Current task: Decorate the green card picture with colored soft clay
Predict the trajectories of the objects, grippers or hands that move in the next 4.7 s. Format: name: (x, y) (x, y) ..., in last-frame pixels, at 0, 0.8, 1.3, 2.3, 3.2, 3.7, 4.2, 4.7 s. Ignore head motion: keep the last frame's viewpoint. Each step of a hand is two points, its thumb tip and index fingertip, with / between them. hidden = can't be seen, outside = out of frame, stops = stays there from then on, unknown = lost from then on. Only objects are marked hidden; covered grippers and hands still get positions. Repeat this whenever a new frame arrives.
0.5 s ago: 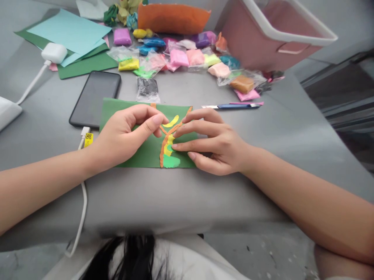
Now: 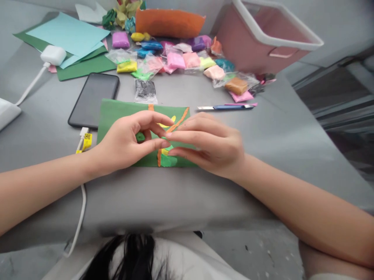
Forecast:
green card with clay picture: (146, 135) (146, 135) (141, 135) (137, 142) (137, 142) (137, 142) (137, 142) (139, 144)
left hand: (171, 143)/(171, 127) (158, 135)/(164, 126) (143, 137)/(154, 120) (147, 143)/(160, 133) (146, 144)/(160, 132) (147, 141)/(159, 131) (151, 148)/(163, 134) (162, 162)/(148, 139)
right hand: (172, 150)/(167, 143) (184, 132)/(179, 132) (192, 120)/(192, 130) (179, 142)/(175, 146) (176, 141)/(170, 145) (179, 147)/(171, 147) (182, 151)/(170, 145) (185, 155)/(175, 145)

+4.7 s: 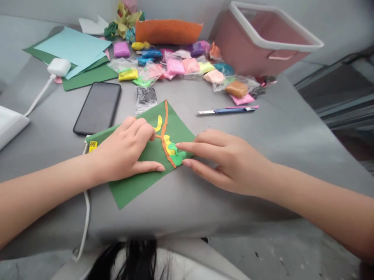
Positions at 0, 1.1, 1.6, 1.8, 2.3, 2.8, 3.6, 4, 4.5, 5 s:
left hand: (165, 167)/(150, 144) (162, 161)/(143, 155) (161, 163)/(143, 156) (161, 163)/(143, 156) (161, 162)/(144, 154) (162, 162)/(144, 154) (162, 163)/(145, 152) (162, 162)/(145, 152) stops
right hand: (187, 161)/(177, 151) (179, 171)/(171, 150) (176, 172)/(175, 147) (175, 174)/(175, 148) (183, 162)/(176, 138) (179, 159)/(168, 144) (171, 158)/(167, 141) (175, 149)/(168, 138) (182, 161)/(165, 143) (188, 161)/(170, 151)

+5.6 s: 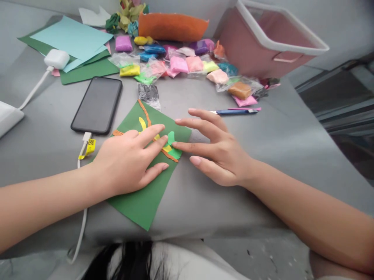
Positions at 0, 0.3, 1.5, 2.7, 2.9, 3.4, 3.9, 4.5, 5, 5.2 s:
left hand: (163, 162)/(165, 138) (164, 162)/(167, 140) (173, 193)/(172, 157) stops
right hand: (192, 157)/(173, 150) (191, 158)/(173, 149) (190, 156)/(171, 150) (191, 155)/(173, 152) (191, 155)/(172, 151) (191, 154)/(172, 149) (190, 153)/(171, 149) (181, 160)/(170, 147) (185, 151)/(169, 142) (182, 152)/(166, 146)

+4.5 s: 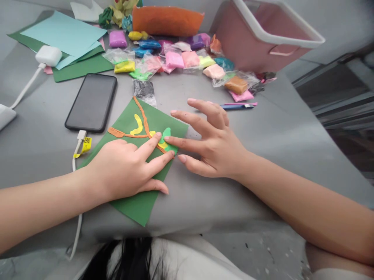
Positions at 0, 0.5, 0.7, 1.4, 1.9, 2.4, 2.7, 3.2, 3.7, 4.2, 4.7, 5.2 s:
green card with clay picture: (136, 152) (136, 152) (136, 152) (136, 152) (136, 152) (141, 153) (146, 168) (156, 91) (163, 120) stops
left hand: (170, 191)/(169, 153) (170, 194)/(168, 155) (171, 192)/(167, 154) (171, 192)/(164, 155) (172, 193)/(165, 155) (170, 204)/(169, 163) (161, 216)/(170, 188) (145, 143)/(167, 143) (158, 126)/(158, 117) (173, 133)/(168, 111) (157, 118)/(159, 114) (153, 116)/(156, 115)
right hand: (177, 157)/(166, 144) (181, 148)/(165, 139) (178, 148)/(162, 143) (174, 136)/(165, 139) (176, 136)/(164, 132) (196, 109)/(176, 111) (164, 117)/(158, 99) (185, 117)/(187, 99) (202, 126)/(201, 112) (160, 134)/(156, 135) (229, 80)/(213, 81) (173, 134)/(178, 134)

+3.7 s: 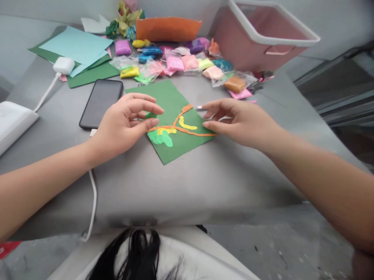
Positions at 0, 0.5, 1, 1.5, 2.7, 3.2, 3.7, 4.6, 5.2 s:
lump of green clay: (151, 116) hidden hidden hidden (145, 112) (152, 119) (147, 114) (131, 101) (138, 104)
small green clay strip: hidden hidden (228, 79) hidden (188, 135) (180, 142) (185, 140) (196, 135) (195, 126)
left hand: (162, 122)/(162, 115) (174, 127)/(170, 109) (161, 115)/(162, 112) (157, 114)/(159, 114) (165, 129)/(154, 120) (174, 136)/(161, 128) (173, 132)/(156, 121) (159, 109)/(146, 107) (167, 122)/(150, 110)
right hand: (202, 123)/(201, 110) (163, 129)/(159, 130) (220, 81)/(207, 82) (175, 129)/(179, 130) (177, 146)/(181, 143) (173, 146)/(174, 145) (176, 138)/(180, 143) (182, 139)/(185, 138) (185, 133)/(187, 131)

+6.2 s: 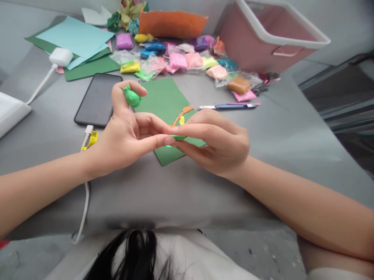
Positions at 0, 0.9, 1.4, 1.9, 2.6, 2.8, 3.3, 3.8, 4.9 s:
green card with clay picture: (165, 117) (165, 117) (165, 117) (165, 117) (165, 117) (160, 115) (159, 113) (160, 113) (139, 145)
lump of green clay: (133, 97) (130, 96) (137, 106) (146, 120) (145, 117) (145, 117) (143, 117) (146, 122) (156, 138)
small green clay strip: (178, 138) (172, 133) (158, 136) (155, 141) (154, 141) (155, 140) (157, 139) (157, 140) (174, 161)
left hand: (179, 143)/(147, 108) (172, 133)/(145, 103) (151, 134)/(145, 113) (147, 137)/(150, 126) (147, 136)/(153, 123) (147, 136)/(152, 123) (148, 135)/(150, 123) (153, 147)/(156, 120) (163, 166)/(165, 141)
right hand: (172, 140)/(168, 139) (177, 136)/(172, 138) (169, 141)/(161, 142) (165, 145)/(160, 146) (165, 147)/(160, 148) (167, 145)/(160, 148) (170, 137)/(162, 142) (177, 142)/(167, 141) (196, 158)/(176, 153)

